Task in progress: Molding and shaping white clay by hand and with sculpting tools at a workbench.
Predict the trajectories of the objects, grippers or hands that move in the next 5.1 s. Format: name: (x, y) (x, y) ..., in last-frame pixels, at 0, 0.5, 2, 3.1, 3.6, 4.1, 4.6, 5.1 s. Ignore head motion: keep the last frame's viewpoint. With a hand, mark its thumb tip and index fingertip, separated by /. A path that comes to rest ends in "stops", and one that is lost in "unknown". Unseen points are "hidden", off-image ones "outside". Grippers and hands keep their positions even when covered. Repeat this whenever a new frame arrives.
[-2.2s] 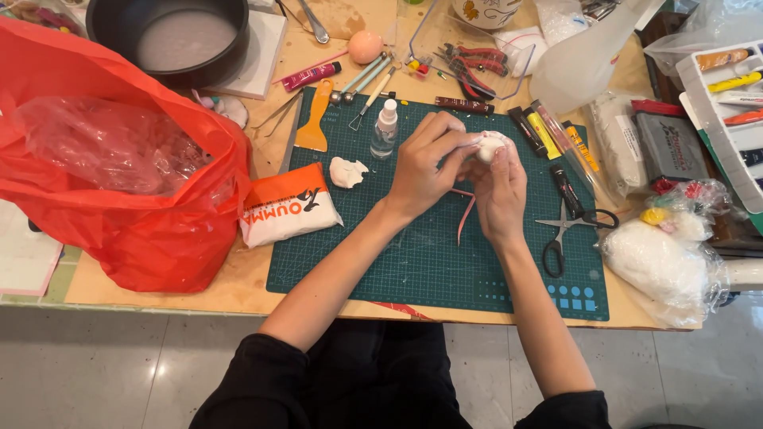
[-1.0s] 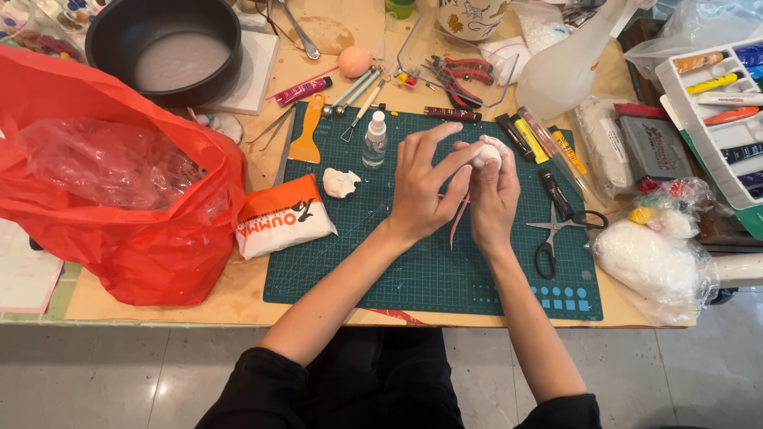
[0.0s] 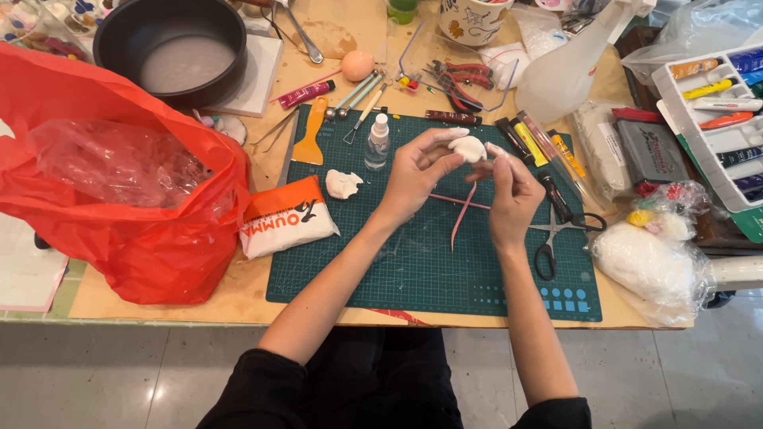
rounded white clay figure: (469, 149) (473, 154) (480, 109) (459, 120) (461, 127) (451, 125) (452, 126) (461, 123)
left hand: (460, 159)/(464, 133) (468, 164)/(471, 140) (471, 125)/(475, 90) (451, 133)/(451, 109) (453, 135)/(458, 115) (445, 126)/(448, 113) stops
right hand: (500, 161)/(487, 147) (488, 162)/(489, 152) (535, 118)/(519, 94) (468, 127)/(470, 106) (465, 132)/(461, 113) (476, 135)/(471, 112) (475, 132)/(465, 111) (475, 127)/(460, 109)

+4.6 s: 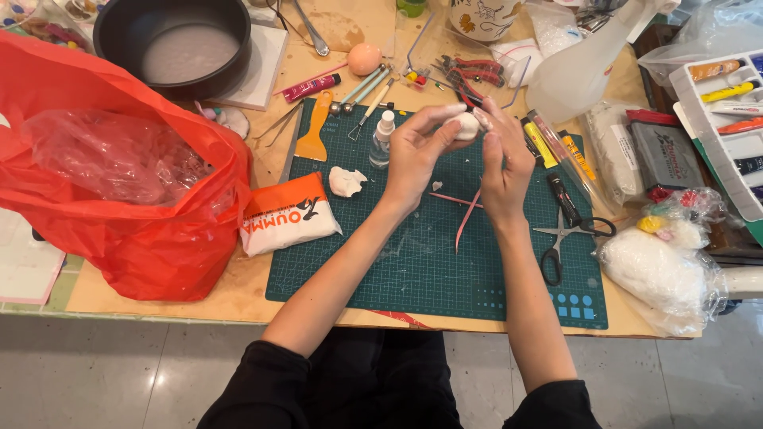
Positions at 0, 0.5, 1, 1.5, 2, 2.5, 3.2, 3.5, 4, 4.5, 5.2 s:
left hand: (457, 124)/(463, 107) (462, 123)/(466, 111) (471, 136)/(483, 117) (469, 130)/(476, 97) (467, 134)/(472, 115) (467, 137)/(469, 117) (472, 140)/(472, 110) (462, 133)/(469, 108) (462, 133)/(467, 113) (458, 129)/(462, 105) (461, 131)/(460, 110)
right hand: (490, 134)/(480, 111) (489, 127)/(474, 109) (486, 131)/(472, 115) (494, 128)/(477, 113) (488, 130)/(469, 118) (482, 133)/(466, 119) (489, 127)/(466, 122) (495, 124)/(468, 122) (469, 141)/(472, 121) (475, 138)/(474, 108) (487, 128)/(477, 117)

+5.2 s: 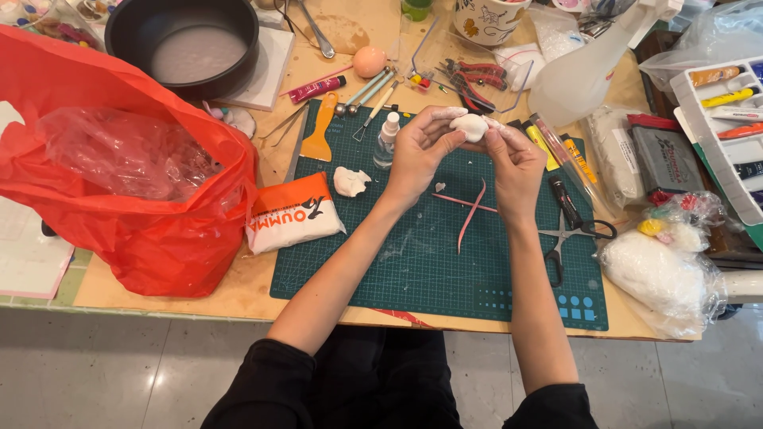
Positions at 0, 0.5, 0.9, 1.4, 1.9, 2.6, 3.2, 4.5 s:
left hand: (463, 135)/(462, 113) (461, 133)/(460, 105) (462, 131)/(466, 113) (462, 132)/(466, 115) (458, 128)/(464, 108) (460, 133)/(466, 115) (463, 139)/(470, 115) (451, 124)/(460, 111)
right hand: (489, 132)/(480, 120) (496, 128)/(486, 108) (484, 132)/(475, 119) (483, 133)/(476, 117) (479, 136)/(477, 120) stops

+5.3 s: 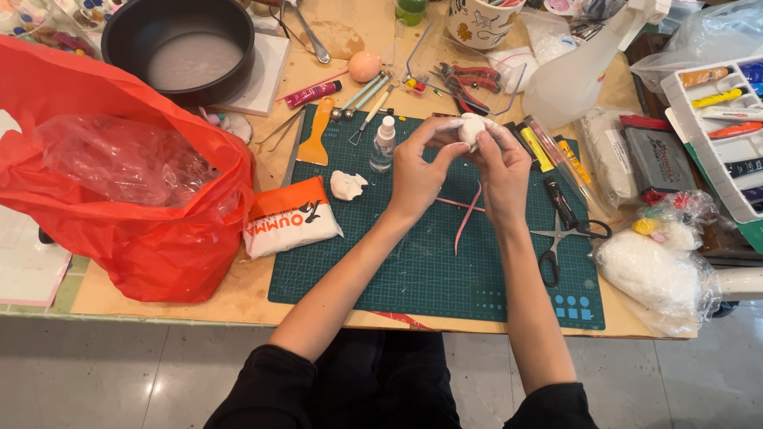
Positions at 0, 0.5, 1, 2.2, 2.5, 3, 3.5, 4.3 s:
rounded white clay figure: (471, 130) (477, 136) (473, 138) (471, 136) (478, 131) (470, 132) (470, 132) (458, 142)
left hand: (465, 145)/(462, 120) (465, 144)/(465, 127) (457, 134)/(467, 125) (458, 134)/(463, 125) (472, 146)/(473, 118) (450, 131)/(463, 121) (450, 132)/(464, 122) (445, 127)/(454, 131)
right hand: (484, 135)/(476, 119) (486, 141)/(474, 120) (481, 145)/(479, 121) (477, 144)/(478, 121) (484, 143)/(487, 117) (478, 142)/(482, 117) (480, 142)/(482, 119) (466, 151)/(468, 126)

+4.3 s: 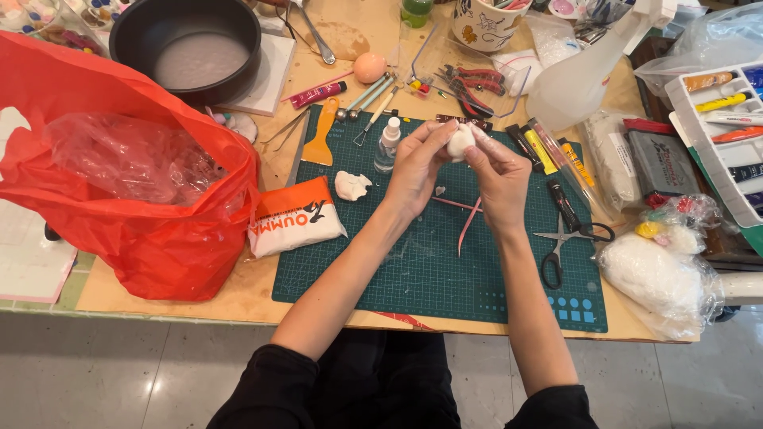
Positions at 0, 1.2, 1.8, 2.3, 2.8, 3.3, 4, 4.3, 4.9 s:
left hand: (447, 127)/(456, 131) (461, 140)/(468, 122) (455, 133)/(461, 124) (465, 144)/(470, 120) (454, 137)/(461, 114) (463, 150)/(474, 121) (472, 143)/(460, 118) (467, 146)/(455, 120) (469, 150)/(461, 119)
right hand: (468, 151)/(470, 126) (480, 143)/(480, 123) (468, 149)/(472, 127) (485, 140)/(479, 118) (476, 145)/(478, 119) (490, 139)/(475, 124) (487, 139)/(461, 133) stops

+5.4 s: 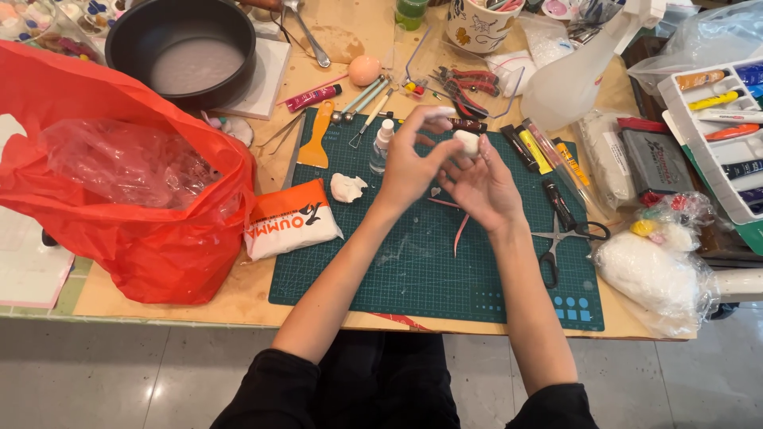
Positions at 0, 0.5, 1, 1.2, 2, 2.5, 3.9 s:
left hand: (460, 144)/(451, 111) (453, 143)/(447, 108) (462, 147)/(452, 117) (454, 142)/(452, 115) (458, 142)/(450, 123) (449, 135)/(452, 114) (456, 142)/(457, 134)
right hand: (488, 139)/(462, 137) (489, 140)/(461, 137) (490, 141)/(458, 141) (495, 140)/(460, 140) (484, 141)/(465, 129) (472, 144)/(464, 126) (471, 147)/(455, 138)

